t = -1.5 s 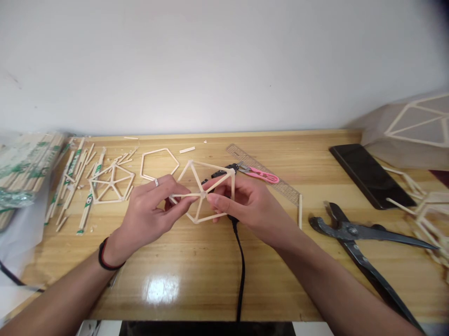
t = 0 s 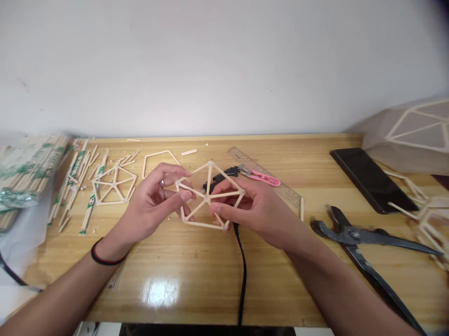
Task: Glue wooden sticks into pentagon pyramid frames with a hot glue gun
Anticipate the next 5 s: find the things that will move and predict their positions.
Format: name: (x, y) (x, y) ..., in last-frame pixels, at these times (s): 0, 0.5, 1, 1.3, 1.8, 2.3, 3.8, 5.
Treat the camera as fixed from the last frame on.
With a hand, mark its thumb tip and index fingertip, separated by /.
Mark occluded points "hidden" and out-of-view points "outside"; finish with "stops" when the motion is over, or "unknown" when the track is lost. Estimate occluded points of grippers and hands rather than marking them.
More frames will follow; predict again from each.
wooden stick pentagon pyramid frame: (208, 197) (202, 245) (191, 269) (191, 265) (191, 262) (192, 264) (192, 261) (193, 261)
left hand: (190, 193)/(188, 178) (178, 233)/(174, 221) (166, 300)/(181, 292) (166, 298)/(186, 292) (169, 300)/(185, 290) (182, 295)/(197, 250) (165, 288)/(201, 286) (170, 293)/(199, 281)
right hand: (206, 210)/(212, 201) (211, 255)/(210, 212) (221, 294)/(208, 279) (222, 304)/(202, 290) (227, 299)/(203, 281) (218, 299)/(199, 270) (220, 308)/(199, 279) (204, 327)/(196, 274)

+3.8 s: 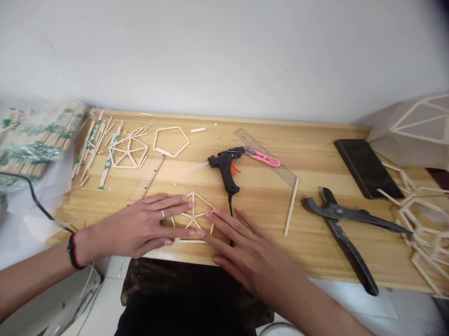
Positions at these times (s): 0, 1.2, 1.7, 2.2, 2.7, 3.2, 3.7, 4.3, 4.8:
right hand: (214, 253)/(198, 232) (199, 265)/(195, 228) (199, 260)/(197, 225) (200, 255)/(197, 224) (195, 257)/(194, 223) (195, 254)/(193, 223) (202, 256)/(195, 228) (207, 244)/(197, 223) (204, 240)/(196, 220)

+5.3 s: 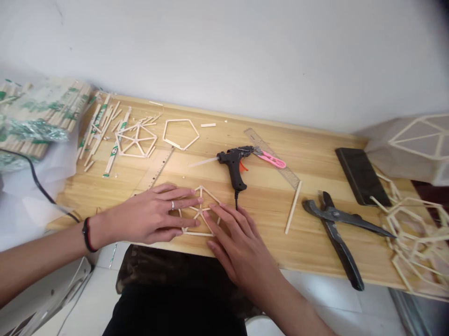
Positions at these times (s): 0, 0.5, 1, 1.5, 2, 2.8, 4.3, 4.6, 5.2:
wooden stick pentagon pyramid frame: (200, 212) (200, 212) (199, 211) (200, 212) (198, 212) (197, 212) (187, 217) stops
left hand: (180, 230)/(197, 224) (180, 231)/(197, 225) (180, 232)/(195, 224) (178, 230)/(198, 225) (178, 230)/(198, 225) (180, 233)/(198, 226) (175, 225)/(192, 206) stops
right hand: (210, 237)/(203, 215) (213, 234)/(202, 212) (203, 234)/(199, 209) (204, 232)/(196, 211) (201, 229)/(194, 210) (204, 227)/(195, 214) (201, 232)/(180, 217) (202, 234)/(181, 219) (201, 229)/(184, 219)

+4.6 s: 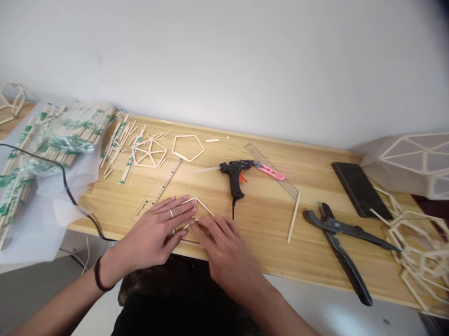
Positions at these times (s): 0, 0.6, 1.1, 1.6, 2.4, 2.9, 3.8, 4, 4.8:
wooden stick pentagon pyramid frame: (194, 222) (195, 221) (195, 221) (195, 221) (193, 220) (194, 227) (197, 233) stops
left hand: (185, 229)/(200, 210) (185, 229)/(201, 210) (186, 230)/(203, 209) (186, 229)/(202, 209) (182, 221)/(199, 213) (192, 224)/(191, 227) (195, 235)/(197, 242) (192, 236)/(198, 236) (194, 236)/(202, 239)
right hand: (208, 240)/(188, 224) (208, 234)/(191, 223) (198, 218)/(195, 224) (199, 218)/(195, 226) (198, 216)/(195, 224) (199, 229)/(196, 234) (200, 231)/(198, 245) (201, 233)/(198, 242) (201, 231)/(198, 240)

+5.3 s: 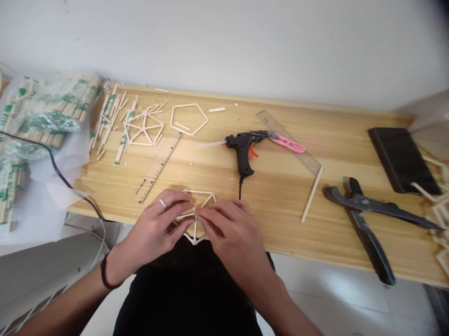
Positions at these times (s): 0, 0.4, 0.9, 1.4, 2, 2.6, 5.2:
wooden stick pentagon pyramid frame: (196, 215) (197, 215) (196, 216) (196, 216) (199, 209) (234, 206) (236, 201)
black hot glue gun: (243, 148) (243, 148) (243, 148) (243, 148) (302, 210) (307, 238) (297, 229)
left hand: (192, 217)/(196, 208) (195, 221)/(200, 208) (197, 224)/(201, 204) (199, 245)/(204, 200) (199, 234)/(205, 197) (224, 225)/(236, 193) unknown
right hand: (201, 213)/(195, 213) (210, 234)/(196, 214) (249, 180)/(260, 165) (238, 162)/(247, 156) (280, 205)/(266, 209) (275, 233)/(272, 235) (268, 226)/(273, 235)

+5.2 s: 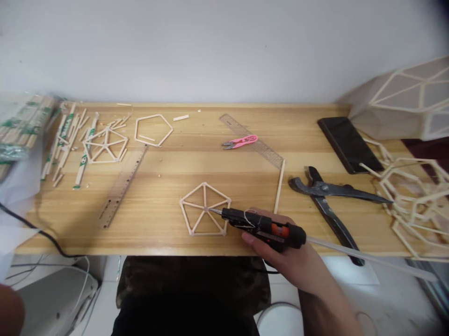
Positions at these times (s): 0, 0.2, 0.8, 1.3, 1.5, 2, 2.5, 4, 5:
black hot glue gun: (264, 229) (260, 228) (258, 227) (255, 229) (256, 229) (255, 232) (259, 236) (253, 231) (258, 232)
right hand: (239, 230)/(247, 238) (238, 228)/(245, 239) (233, 227)/(246, 241) (231, 226)/(244, 241) (230, 225)/(245, 242) (229, 230)/(251, 247) (233, 233)/(254, 250) (228, 229)/(249, 246) (232, 229)/(253, 247)

